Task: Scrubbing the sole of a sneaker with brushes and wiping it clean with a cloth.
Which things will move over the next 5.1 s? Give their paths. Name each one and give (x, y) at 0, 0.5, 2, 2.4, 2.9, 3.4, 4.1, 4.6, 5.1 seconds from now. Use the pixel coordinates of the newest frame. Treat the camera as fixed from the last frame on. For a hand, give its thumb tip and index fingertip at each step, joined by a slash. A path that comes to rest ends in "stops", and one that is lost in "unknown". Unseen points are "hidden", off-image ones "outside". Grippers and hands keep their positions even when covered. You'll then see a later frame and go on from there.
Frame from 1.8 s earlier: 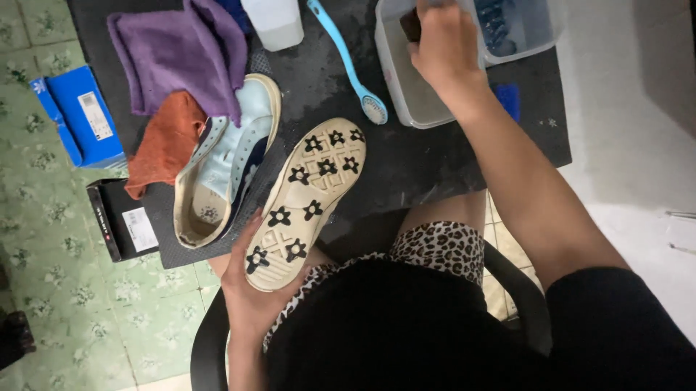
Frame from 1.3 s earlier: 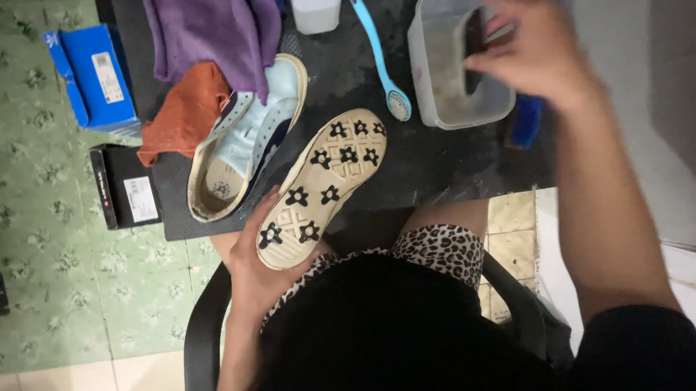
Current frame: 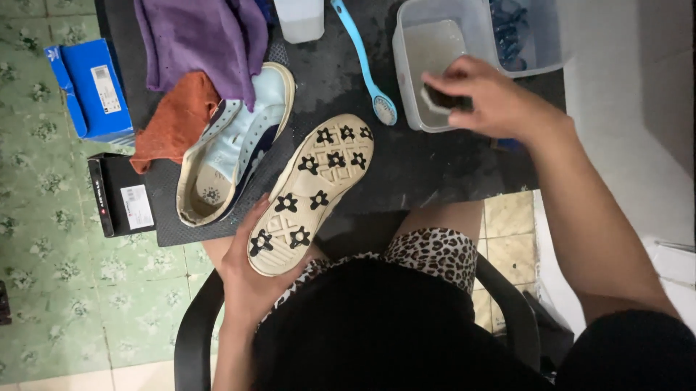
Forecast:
dark wooden scrub brush with white bristles: (446, 98) (432, 119) (512, 65) (498, 99) (518, 113) (385, 130) (331, 157) (309, 183) (305, 171)
right hand: (451, 120)/(424, 78) (408, 141)/(443, 115) (558, 46)/(505, 23) (491, 109)/(517, 68) (549, 96)/(586, 66) (393, 145)/(383, 93) (314, 183)/(313, 135) (292, 220)/(285, 170) (283, 196)/(295, 143)

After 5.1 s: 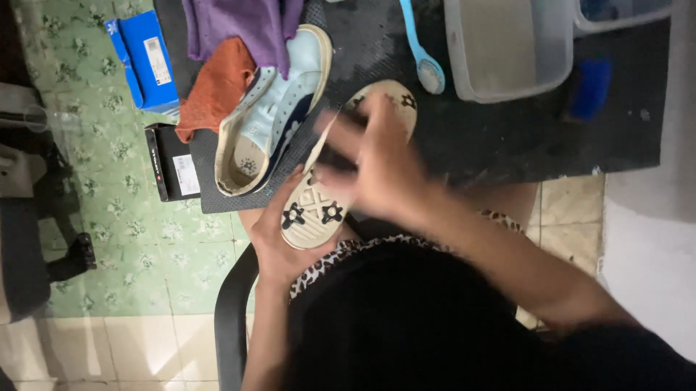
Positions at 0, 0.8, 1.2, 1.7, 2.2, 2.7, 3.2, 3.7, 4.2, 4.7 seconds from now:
sneaker with cream flower-patterned sole: (339, 168) (327, 163) (330, 166) (375, 225) (374, 250) (369, 218) (358, 207) (353, 208) (361, 192) (359, 189)
dark wooden scrub brush with white bristles: (341, 143) (357, 120) (370, 128) (448, 221) (453, 255) (365, 214) (355, 180) (375, 146) (428, 125) (392, 190)
left hand: (344, 234)/(296, 176) (344, 223)/(279, 162) (339, 223)/(298, 171) (325, 352)/(274, 253) (319, 385)/(278, 299) (362, 285)/(330, 224) (346, 255)/(314, 199) (346, 252)/(314, 192) (338, 244)/(321, 182) (345, 237)/(304, 168)
right hand: (318, 170)/(332, 113) (333, 141)/(340, 92) (347, 155)/(345, 107) (420, 295)/(434, 191) (429, 347)/(442, 222) (355, 271)/(335, 214) (336, 227)/(323, 180) (352, 182)/(345, 137) (467, 111)/(414, 106) (373, 202)/(389, 134)

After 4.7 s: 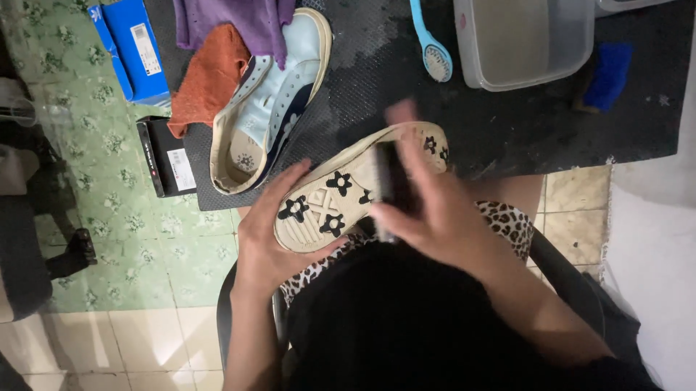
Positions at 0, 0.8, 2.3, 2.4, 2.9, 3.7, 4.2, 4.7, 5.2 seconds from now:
sneaker with cream flower-patterned sole: (360, 188) (363, 182) (365, 186) (365, 186) (368, 181) (357, 184) (374, 170) (352, 168) (330, 180)
dark wooden scrub brush with white bristles: (396, 189) (364, 209) (447, 151) (444, 137) (437, 152) (380, 164) (318, 211) (357, 189) (482, 133)
left hand: (347, 238)/(301, 168) (345, 232)/(308, 175) (357, 230)/(317, 173) (358, 231)/(317, 173) (362, 232)/(312, 173) (356, 236)/(312, 180) (331, 227)/(301, 181) (343, 237)/(303, 168) (308, 233)/(261, 184)
right hand: (376, 203)/(391, 129) (361, 243)/(348, 177) (488, 153)/(431, 100) (479, 143)/(439, 91) (418, 169)/(432, 118) (347, 183)/(366, 130) (282, 260)/(296, 182) (328, 232)/(339, 167) (521, 135)/(477, 98)

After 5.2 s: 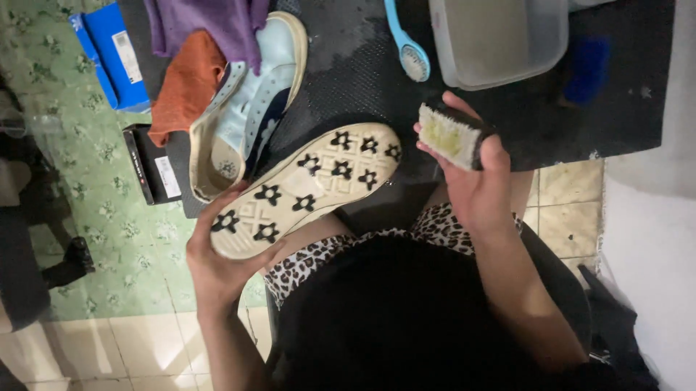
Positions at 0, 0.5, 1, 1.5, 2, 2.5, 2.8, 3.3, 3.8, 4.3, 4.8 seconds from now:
sneaker with cream flower-patterned sole: (306, 187) (305, 190) (302, 189) (305, 189) (309, 192) (308, 198) (311, 250) (315, 268) (356, 280) (310, 185) (308, 180)
dark wooden scrub brush with white bristles: (454, 136) (384, 127) (366, 144) (449, 132) (408, 140) (460, 137) (568, 184) (592, 204) (625, 213) (406, 160) (331, 179)
left hand: (286, 240)/(235, 193) (286, 239)/(234, 195) (281, 240)/(233, 195) (285, 246)/(234, 198) (288, 245)/(242, 198) (289, 264)/(231, 212) (252, 343)/(169, 285) (255, 371)/(164, 314) (276, 388)/(183, 322) (299, 257)/(243, 209) (303, 233)/(253, 194)
right hand: (489, 137)/(448, 100) (360, 155)/(374, 104) (343, 170)/(351, 124) (512, 126)/(425, 103) (383, 166)/(396, 110) (494, 158)/(459, 97) (648, 249)/(570, 146) (685, 280)/(617, 162) (687, 318)/(603, 168) (385, 206)/(379, 130) (320, 216)/(299, 174)

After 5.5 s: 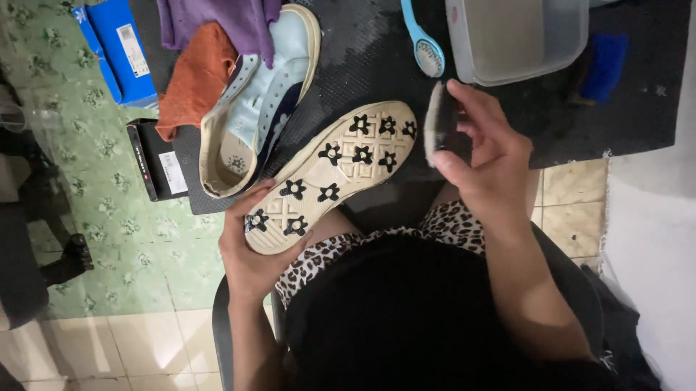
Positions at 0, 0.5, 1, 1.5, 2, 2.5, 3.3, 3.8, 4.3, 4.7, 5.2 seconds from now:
dark wooden scrub brush with white bristles: (444, 124) (429, 123) (428, 123) (386, 133) (372, 141) (407, 127) (409, 128) (383, 154) (372, 152) (405, 150) (410, 147)
left hand: (309, 230)/(263, 195) (311, 231)/(266, 196) (311, 233)/(267, 193) (317, 236)/(267, 194) (312, 231)/(263, 189) (315, 235)/(267, 189) (316, 235)/(267, 185) (320, 236)/(275, 188) (315, 237)/(272, 183) (304, 228)/(261, 176) (311, 231)/(267, 182)
right hand: (434, 149)/(452, 89) (426, 153)/(445, 94) (424, 154)/(444, 95) (358, 167)/(368, 122) (352, 181)/(354, 130) (382, 158)/(401, 103) (383, 160)/(403, 101) (360, 192)/(359, 143) (346, 191)/(347, 144) (381, 177)/(398, 127) (395, 171)/(408, 120)

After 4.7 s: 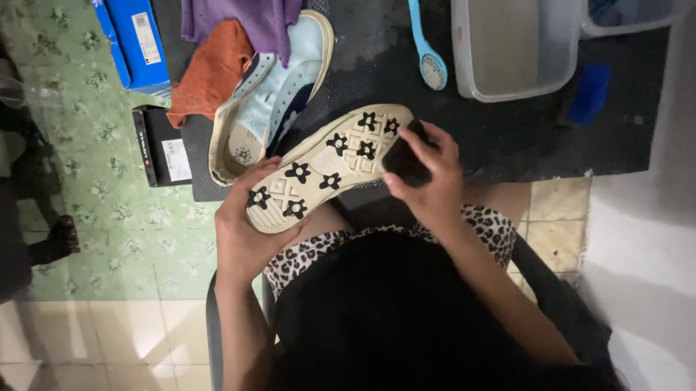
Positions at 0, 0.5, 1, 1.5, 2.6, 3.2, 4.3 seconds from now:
sneaker with cream flower-patterned sole: (328, 166) (332, 169) (332, 170) (332, 170) (347, 166) (330, 159) (348, 252)
dark wooden scrub brush with white bristles: (407, 153) (412, 151) (412, 153) (413, 153) (356, 194) (363, 133) (385, 207)
left hand: (307, 219)/(273, 166) (315, 221)/(278, 172) (317, 225)/(279, 173) (317, 226)/(279, 173) (348, 220)/(285, 153) (334, 207)/(276, 153) (365, 307)/(315, 226)
right hand: (383, 177)/(402, 131) (396, 172)/(412, 126) (396, 171)/(412, 126) (397, 171)/(413, 126) (337, 253)/(337, 182) (345, 167)/(358, 111) (341, 271)/(348, 204)

